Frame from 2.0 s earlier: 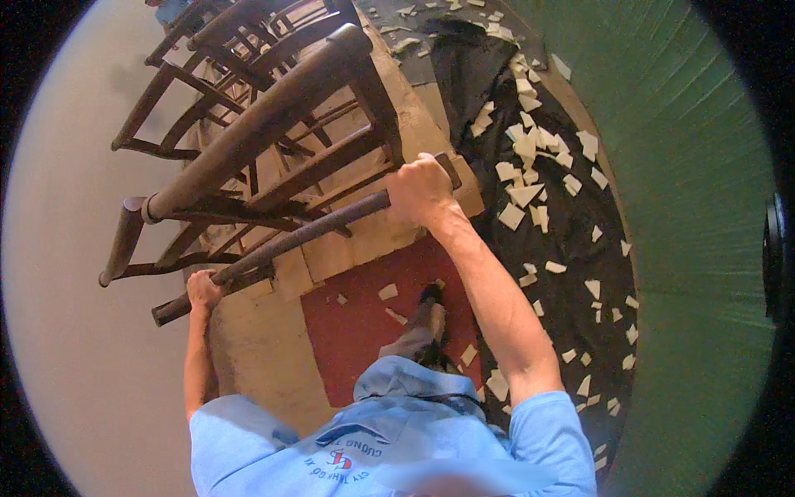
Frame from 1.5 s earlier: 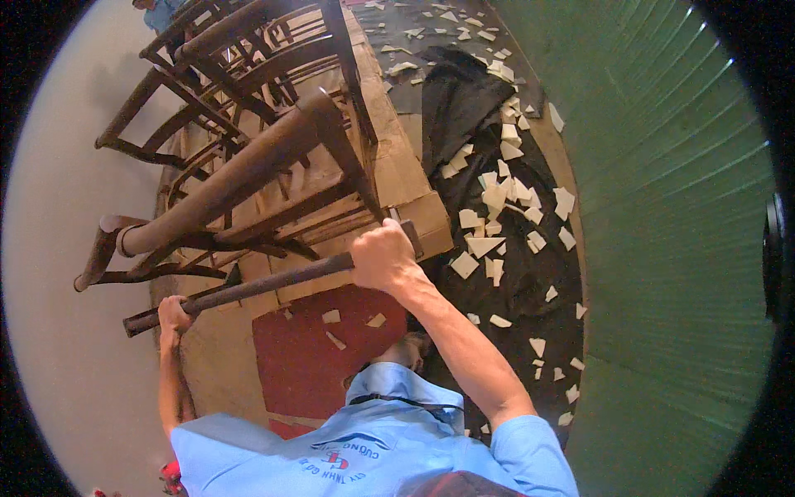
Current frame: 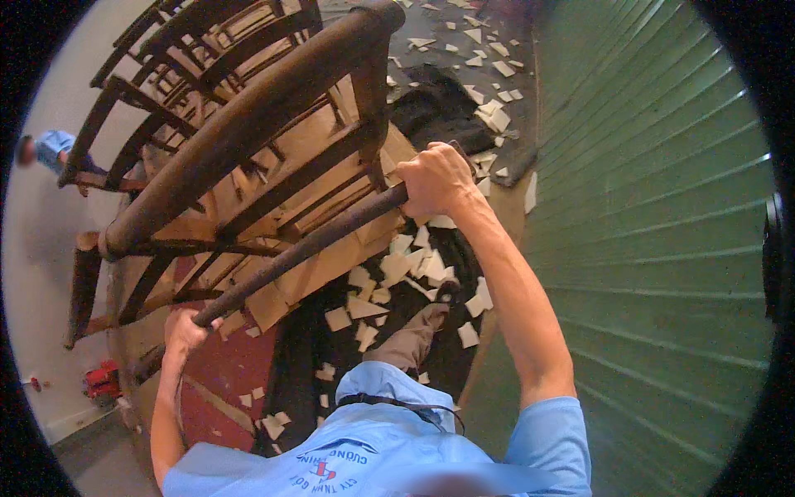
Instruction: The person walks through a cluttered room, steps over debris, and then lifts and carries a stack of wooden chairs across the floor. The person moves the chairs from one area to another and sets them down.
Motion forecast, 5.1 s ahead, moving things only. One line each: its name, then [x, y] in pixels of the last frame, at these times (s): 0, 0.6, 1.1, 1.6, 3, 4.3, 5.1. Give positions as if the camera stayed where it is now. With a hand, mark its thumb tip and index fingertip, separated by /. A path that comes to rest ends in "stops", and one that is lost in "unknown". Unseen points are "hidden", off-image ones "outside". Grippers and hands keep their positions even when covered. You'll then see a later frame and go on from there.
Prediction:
platform cart loaded with wooden chairs: [261, 186] [392, 95] outside outside outside outside outside
left hand: [218, 320]/[202, 329] [388, 253]/[368, 268] [463, 77]/[453, 80] outside outside outside outside
right hand: [409, 199]/[412, 188] [525, 93]/[536, 87] [515, 8]/[514, 1] outside outside outside outside

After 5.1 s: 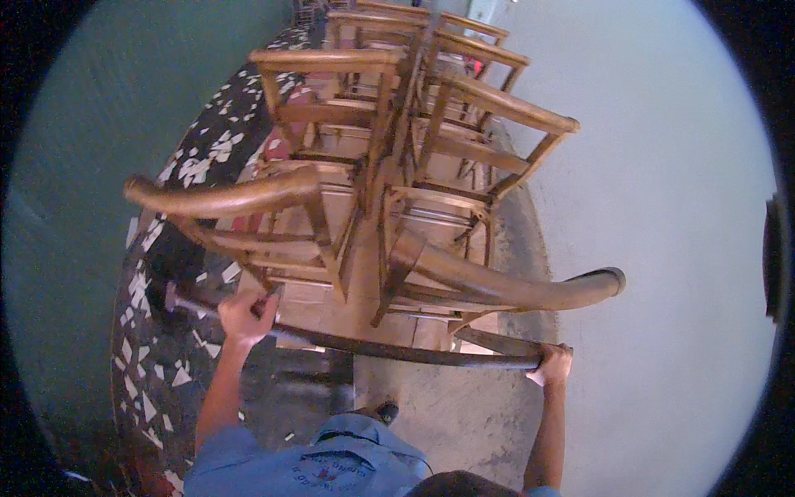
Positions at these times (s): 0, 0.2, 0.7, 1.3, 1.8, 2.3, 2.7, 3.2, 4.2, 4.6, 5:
platform cart loaded with wooden chairs: [370, 230] [361, 260] [386, 273] [398, 296] [273, 389] outside outside outside outside outside outside
left hand: [274, 299]/[262, 309] [255, 344]/[247, 352] [242, 347]/[236, 352] [236, 304]/[223, 300] [207, 377]/[196, 360] [185, 475]/[176, 457] outside/[170, 487] outside outside/[206, 475] outside outside
right hand: [531, 363]/[536, 354] [525, 389]/[533, 391] [502, 395]/[511, 384] [492, 378]/[501, 365] [460, 445]/[468, 441] outside outside outside outside outside outside

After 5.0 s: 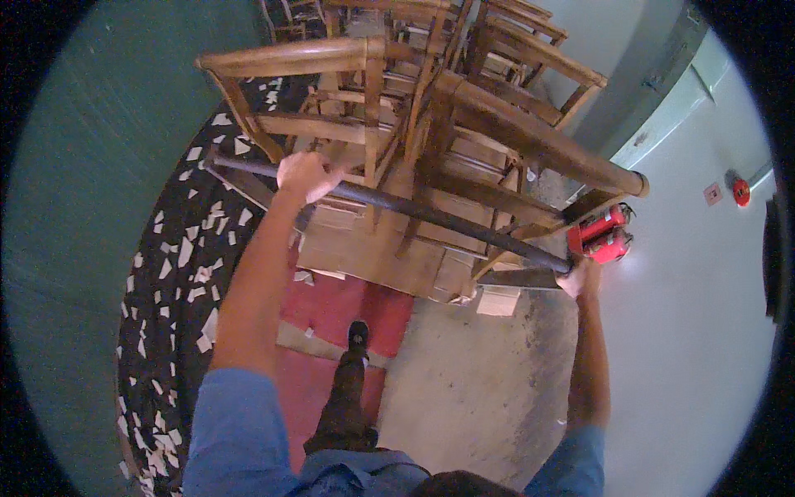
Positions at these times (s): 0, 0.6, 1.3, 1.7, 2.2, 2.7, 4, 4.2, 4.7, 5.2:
platform cart loaded with wooden chairs: [407, 162] [458, 233] [388, 149] [376, 117] [373, 76] [379, 60] [379, 54] [366, 60] [320, 65] [285, 66]
left hand: [348, 167]/[323, 171] [362, 228]/[333, 220] [303, 149]/[289, 152] [292, 129]/[282, 132] [297, 82]/[285, 89] [311, 64]/[298, 70] [332, 53]/[325, 62] [325, 60]/[319, 65] [278, 71]/[273, 76] [257, 69]/[255, 77]
right hand: [560, 268]/[569, 264] [588, 341]/[598, 327] [552, 307]/[563, 294] [536, 286]/[557, 268] [512, 234]/[531, 226] [506, 187]/[528, 183] [479, 155]/[498, 151] [462, 155]/[483, 153] [380, 153]/[403, 148] [345, 155]/[364, 148]

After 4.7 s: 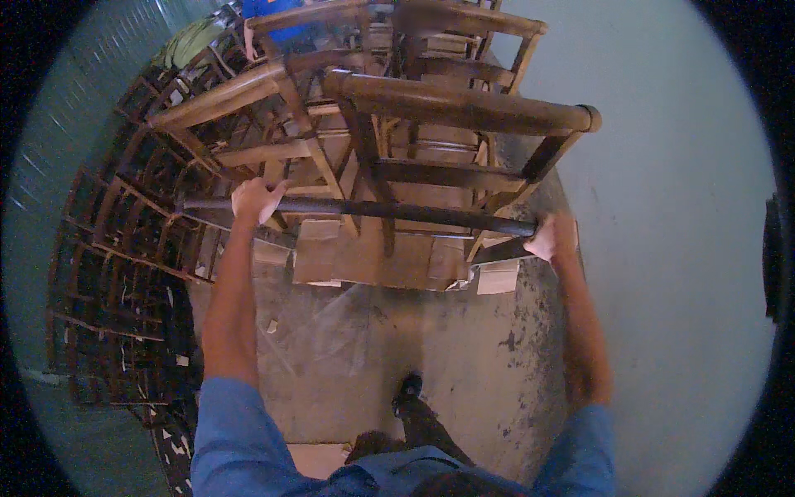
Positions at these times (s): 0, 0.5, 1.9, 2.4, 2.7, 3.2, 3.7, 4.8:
platform cart loaded with wooden chairs: [373, 155] [308, 174] [331, 258] [322, 257] [351, 254] [350, 234] [309, 195] [310, 117]
left hand: [283, 182]/[265, 188] [257, 197]/[247, 205] [219, 251]/[209, 251] [191, 251]/[185, 253] [194, 237]/[187, 242] [222, 224]/[211, 228] [213, 200]/[203, 200] [211, 278]/[209, 266]
right hand: [534, 239]/[541, 224] [525, 258]/[536, 246] [439, 341]/[454, 330] [422, 355]/[428, 354] [431, 347]/[435, 350] [481, 346]/[496, 340] [434, 304]/[452, 289] [357, 161]/[365, 169]

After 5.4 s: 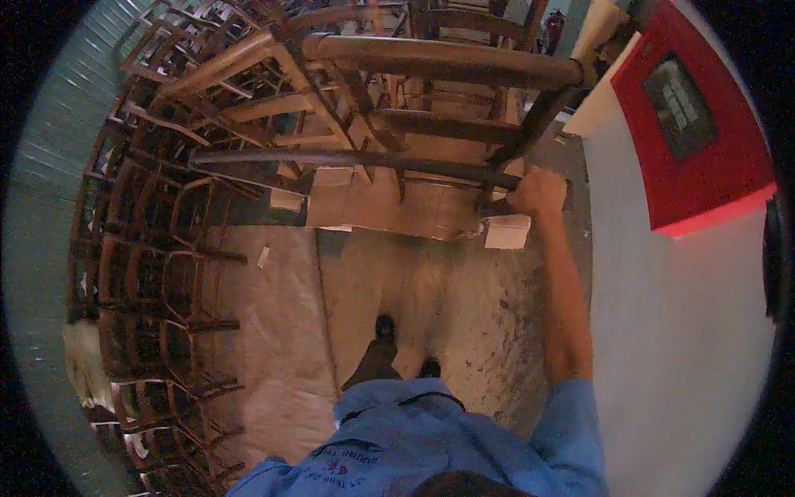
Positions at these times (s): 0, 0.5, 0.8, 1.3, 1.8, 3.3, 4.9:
platform cart loaded with wooden chairs: [379, 118] [376, 72] [379, 57] [468, 30] outside outside outside
left hand: [317, 374]/[303, 365] [319, 358]/[304, 350] [287, 288]/[277, 266] [390, 26]/[382, 15] outside outside outside
right hand: [510, 194]/[530, 182] [504, 120]/[518, 111] [519, 87]/[528, 84] [535, 52]/[542, 55] [540, 20]/[545, 17] [537, 2]/[543, 1] [564, 12]/[567, 14]

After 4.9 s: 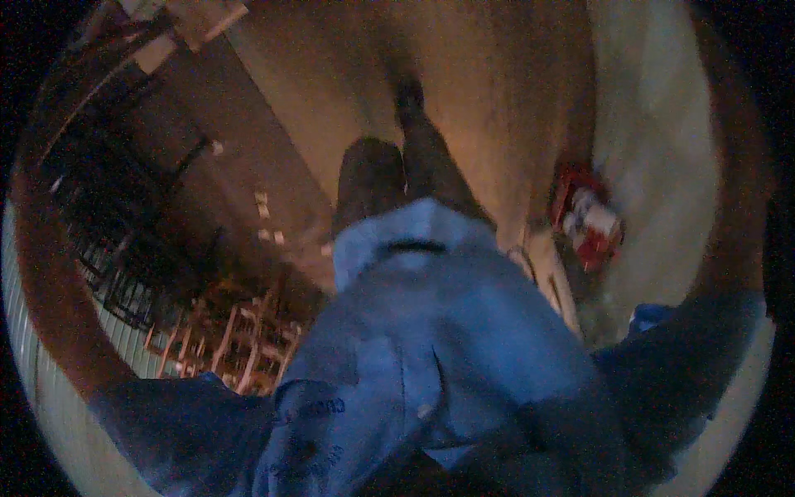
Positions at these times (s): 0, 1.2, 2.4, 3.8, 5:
platform cart loaded with wooden chairs: [161, 27] hidden hidden hidden [69, 72]

